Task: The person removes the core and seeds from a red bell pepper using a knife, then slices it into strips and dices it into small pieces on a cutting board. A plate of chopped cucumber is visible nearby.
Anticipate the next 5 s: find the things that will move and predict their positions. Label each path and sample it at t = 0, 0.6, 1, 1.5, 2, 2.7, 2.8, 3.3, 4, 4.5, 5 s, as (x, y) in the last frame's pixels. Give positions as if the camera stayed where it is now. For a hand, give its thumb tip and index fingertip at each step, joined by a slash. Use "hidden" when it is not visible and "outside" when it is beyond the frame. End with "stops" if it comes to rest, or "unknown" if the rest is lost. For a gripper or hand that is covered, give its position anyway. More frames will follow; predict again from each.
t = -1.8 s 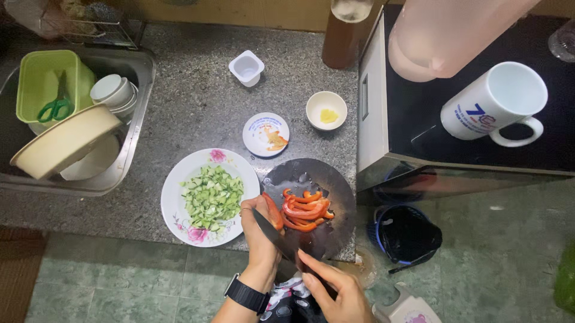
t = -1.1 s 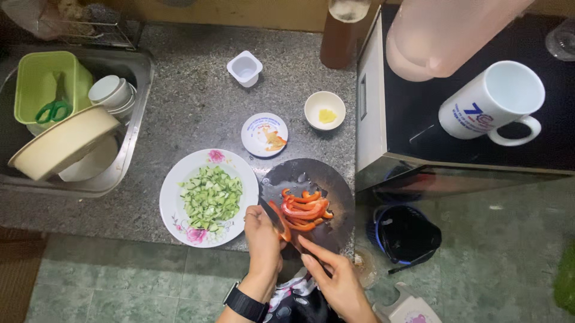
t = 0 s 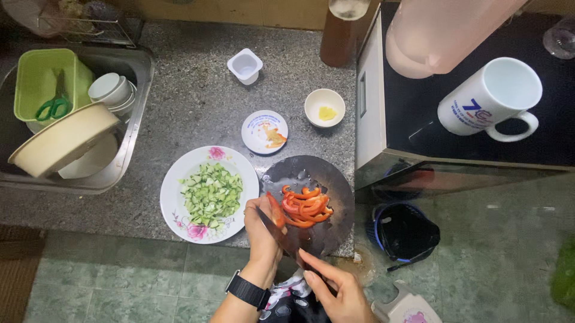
black-handled kitchen knife: (287, 245) (288, 226) (299, 231) (323, 228) (341, 201) (330, 198) (336, 201) (287, 236) (285, 243) (286, 240) (290, 234)
red bell pepper piece: (276, 211) (284, 223) (291, 229) (288, 212) hidden hidden hidden hidden hidden hidden hidden
left hand: (262, 198)/(268, 204) (270, 212)/(275, 210) (283, 211)/(287, 220) (286, 211)/(280, 206) (295, 214)/(292, 206) (301, 227)/(301, 217) (298, 225)/(298, 216) (273, 192)/(281, 189) (262, 194)/(275, 195) (266, 196)/(279, 194) (272, 197)/(285, 199)
right hand: (307, 277)/(302, 251) (301, 251)/(299, 233) (307, 242)/(298, 232) (329, 233)/(317, 235) (325, 223)/(336, 217) (312, 224)/(321, 216) (318, 224)/(326, 218) (306, 266)/(303, 240) (304, 275)/(302, 249) (305, 271)/(301, 247) (303, 260)/(300, 237)

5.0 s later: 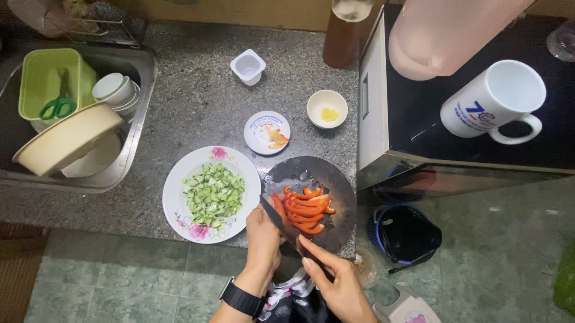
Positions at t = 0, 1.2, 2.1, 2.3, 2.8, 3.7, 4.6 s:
black-handled kitchen knife: (291, 235) (298, 237) (311, 221) (296, 236) (285, 237) (292, 222) (282, 248)
red bell pepper piece: (279, 209) (285, 226) (283, 227) (282, 222) (282, 215) (290, 230) (281, 220)
left hand: (274, 198)/(286, 200) (279, 205)/(293, 203) (274, 205)/(287, 204) (272, 199)/(285, 197) (271, 199)/(284, 195) (280, 209)/(296, 207) (267, 201)/(280, 200)
right hand: (304, 261)/(301, 238) (309, 258)/(304, 236) (321, 224)/(299, 220) (304, 251)/(297, 230) (299, 267)/(296, 241) (304, 245)/(299, 226) (298, 282)/(296, 251)

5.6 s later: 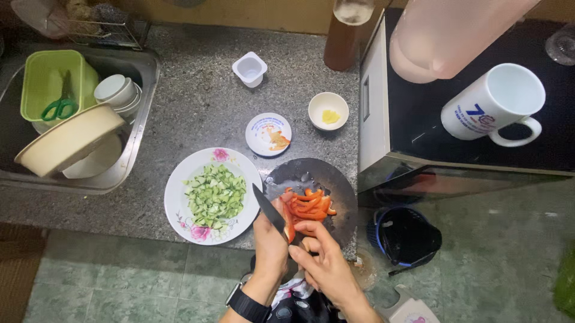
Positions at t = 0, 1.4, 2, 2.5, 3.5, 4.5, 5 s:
black-handled kitchen knife: (283, 229) (337, 229) (354, 225) (334, 227) (332, 229) stops
red bell pepper piece: (288, 224) (310, 216) hidden hidden hidden hidden hidden
left hand: (278, 201)/(290, 196) (293, 206)/(296, 211) (307, 241)/(311, 189) (315, 222)/(316, 194) (313, 201)/(308, 190) stops
right hand: (292, 252)/(294, 229) (330, 237)/(323, 232) (355, 248)/(357, 229) (339, 251)/(338, 232) (347, 261)/(355, 259) (340, 250)/(347, 251) (344, 260)/(349, 259)

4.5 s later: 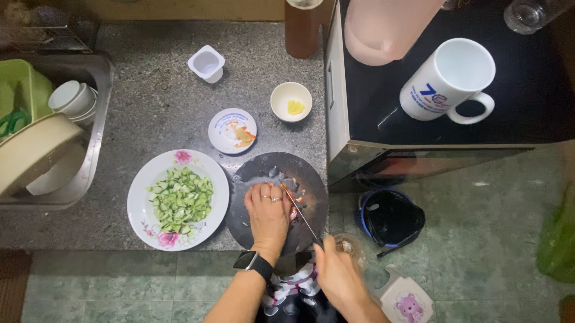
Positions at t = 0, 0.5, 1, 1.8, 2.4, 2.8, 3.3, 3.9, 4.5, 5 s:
black-handled kitchen knife: (307, 226) (308, 228) (307, 225) (300, 229) (302, 219) (302, 235) (302, 225) (297, 233) (289, 225) (293, 227)
left hand: (285, 197)/(279, 189) (284, 197)/(277, 189) (283, 197)/(276, 189) (281, 197)/(274, 190) (284, 220)/(276, 195) (281, 199)/(273, 193) (277, 201)/(269, 193) (278, 202)/(271, 196) (276, 202)/(269, 197) (274, 198)/(269, 196)
right hand: (315, 245)/(324, 245) (320, 255)/(326, 253) (318, 248)/(326, 247) (308, 249)/(316, 247) (312, 247)/(317, 244) (310, 262)/(317, 257) (311, 253)/(317, 252) (305, 255)/(314, 253) (294, 248)/(304, 249) (298, 252)/(308, 247)

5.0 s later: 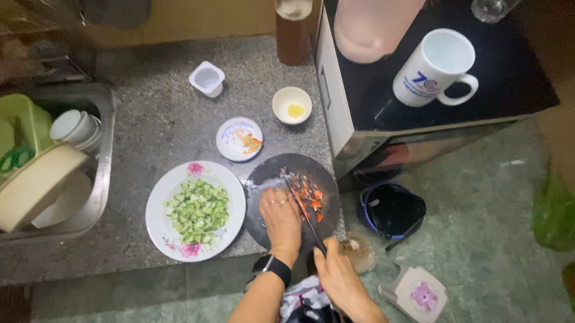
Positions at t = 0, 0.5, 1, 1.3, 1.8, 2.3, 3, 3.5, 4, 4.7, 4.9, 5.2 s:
right hand: (316, 248)/(324, 244) (322, 254)/(328, 254) (311, 247)/(320, 250) (322, 258)/(329, 259) (311, 250)/(318, 250) (320, 253)/(325, 250) (316, 252)/(322, 251) (309, 249)/(317, 249) (312, 248)/(319, 250) (306, 249)/(315, 251) (313, 255)/(319, 254) (312, 259)/(319, 259)

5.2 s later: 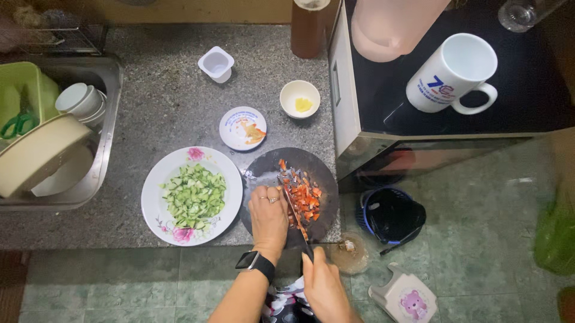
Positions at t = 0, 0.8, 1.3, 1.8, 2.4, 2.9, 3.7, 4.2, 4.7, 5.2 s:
black-handled kitchen knife: (299, 226) (296, 222) (298, 220) (293, 226) (292, 212) (298, 216) (291, 223) (292, 222) (295, 229) (289, 218)
right hand: (304, 255)/(312, 255) (299, 250)/(307, 247) (304, 250)/(311, 253) (299, 252)/(308, 251) (298, 241)/(308, 243) (306, 244)/(311, 249) (296, 249)/(306, 248) (297, 253)/(305, 253) (302, 260)/(308, 256) (295, 249)/(303, 246)

